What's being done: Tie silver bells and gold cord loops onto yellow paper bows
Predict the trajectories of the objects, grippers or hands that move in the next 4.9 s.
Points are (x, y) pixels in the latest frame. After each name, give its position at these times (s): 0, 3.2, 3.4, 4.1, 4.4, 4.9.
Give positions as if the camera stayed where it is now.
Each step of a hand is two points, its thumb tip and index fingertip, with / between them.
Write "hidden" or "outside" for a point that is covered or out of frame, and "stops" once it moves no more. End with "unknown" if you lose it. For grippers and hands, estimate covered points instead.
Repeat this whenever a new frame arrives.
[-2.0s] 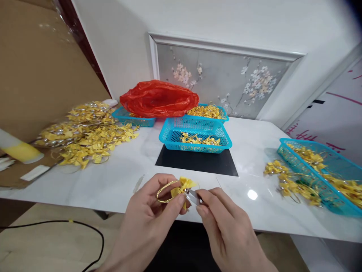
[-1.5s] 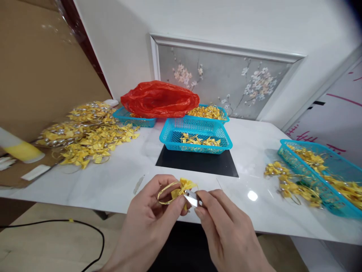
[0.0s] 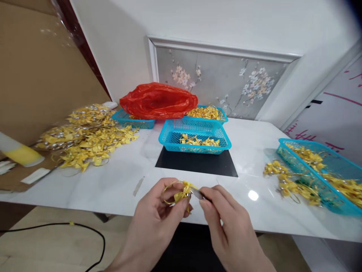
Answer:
metal thread snips: (200, 195) (242, 179) stops
thin gold cord: hidden hidden hidden (189, 195) (192, 202) (192, 227)
left hand: (188, 197)/(184, 190) (35, 179)/(30, 168) (120, 180)/(141, 173) (184, 197)/(188, 203) (172, 187)/(170, 210) (193, 224)/(201, 235)
right hand: (205, 201)/(196, 195) (199, 202)/(197, 209) (198, 196)/(190, 206) (203, 194)/(196, 209) (200, 199)/(195, 210) (195, 218)/(198, 239)

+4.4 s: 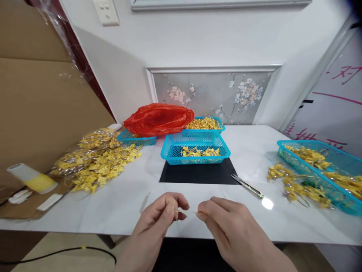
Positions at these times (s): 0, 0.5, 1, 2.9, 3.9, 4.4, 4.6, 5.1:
yellow bow with silver bell and gold ring: hidden hidden hidden hidden (191, 140) (214, 191) (212, 202) (210, 207)
thin gold cord: (196, 214) (198, 240) (193, 229) hidden (300, 236) (229, 198) (231, 204) (236, 222)
left hand: (176, 201)/(176, 223) (199, 236)/(207, 247) (188, 228)/(180, 240) (155, 198)/(150, 202) (192, 132)/(191, 134) (202, 167)/(204, 182) (201, 175)/(208, 189) (204, 226)/(200, 196)
right hand: (203, 210)/(200, 222) (200, 231)/(204, 251) (200, 230)/(202, 247) unknown

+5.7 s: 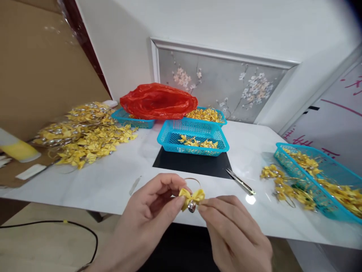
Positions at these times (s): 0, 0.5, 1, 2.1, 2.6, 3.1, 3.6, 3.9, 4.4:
yellow bow with silver bell and gold ring: (192, 199) (197, 203) (198, 206) (185, 188) (189, 194) (192, 200) (193, 199) (191, 200) (194, 205)
left hand: (184, 195)/(188, 191) (187, 197)/(194, 193) (197, 208)/(199, 201) (179, 193)/(183, 191) (179, 192)/(180, 178) (184, 196)/(188, 185) (181, 197)/(187, 191) (177, 199)/(189, 199) (191, 208)/(196, 201)
right hand: (209, 210)/(200, 210) (208, 202)/(203, 207) (206, 199)/(199, 206) (214, 197)/(207, 190) (213, 198)/(203, 196) (206, 196)/(200, 208) (202, 208)/(201, 205) (211, 208)/(206, 200) (205, 199)/(201, 207)

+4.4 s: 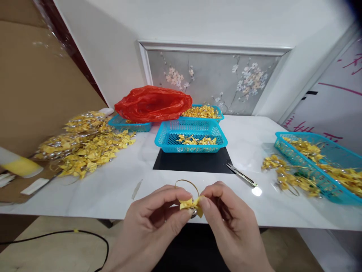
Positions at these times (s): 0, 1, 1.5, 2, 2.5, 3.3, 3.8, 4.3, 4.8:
yellow bow with silver bell and gold ring: (192, 206) (193, 206) (193, 198) (194, 200) (192, 202) (156, 196) (157, 188) (176, 196) (185, 198)
left hand: (190, 208)/(193, 201) (185, 202)/(193, 197) (181, 202)/(192, 196) (182, 205)/(193, 198) (181, 204)/(192, 200) (163, 204)/(153, 180) (163, 200)/(150, 181) (171, 197)/(160, 182) (177, 197)/(172, 191)
right hand: (203, 198)/(199, 207) (208, 199)/(205, 200) (198, 209)/(190, 213) (204, 208)/(205, 211) (196, 213)/(193, 209) (210, 203)/(192, 209) (196, 202)/(188, 232) (214, 200)/(191, 219) (202, 198)/(190, 209)

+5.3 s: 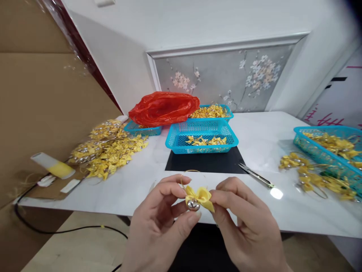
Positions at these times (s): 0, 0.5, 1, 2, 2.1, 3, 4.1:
left hand: (199, 210)/(189, 200) (190, 203)/(188, 200) (188, 199)/(191, 195) (193, 193)/(195, 198) (194, 194)/(196, 200) (193, 195)/(195, 202) (194, 202)/(191, 201)
right hand: (214, 203)/(203, 205) (213, 208)/(200, 206) (215, 204)/(200, 204) (210, 195)/(198, 199) (209, 196)/(198, 200) (207, 199)/(196, 203) (209, 199)/(201, 207)

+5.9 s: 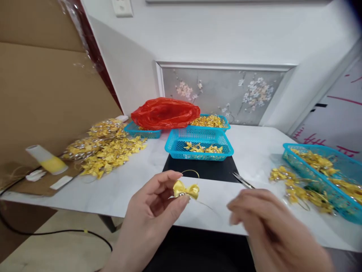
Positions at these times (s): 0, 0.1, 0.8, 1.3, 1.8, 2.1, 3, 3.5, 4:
yellow bow with silver bell and gold ring: (186, 191) (188, 191) (190, 194) (190, 194) (190, 195) (191, 195) (196, 203) (203, 217) (205, 226)
thin gold cord: (206, 206) (198, 206) (193, 212) (193, 212) (193, 214) (194, 214) (197, 219) (197, 233) (203, 204)
left hand: (187, 194)/(180, 177) (190, 196)/(184, 179) (196, 195)/(190, 193) (197, 196)/(191, 195) (194, 200)/(189, 195) (194, 202)/(194, 196) (197, 203)/(195, 203) (202, 211)/(201, 216) (201, 212)/(200, 219)
right hand: (240, 213)/(231, 210) (220, 208)/(207, 207) (214, 205)/(202, 202) (215, 204)/(203, 200) (213, 206)/(202, 198) (210, 208)/(201, 202) (215, 198)/(212, 194) (202, 199)/(202, 206) (207, 186)/(210, 194)

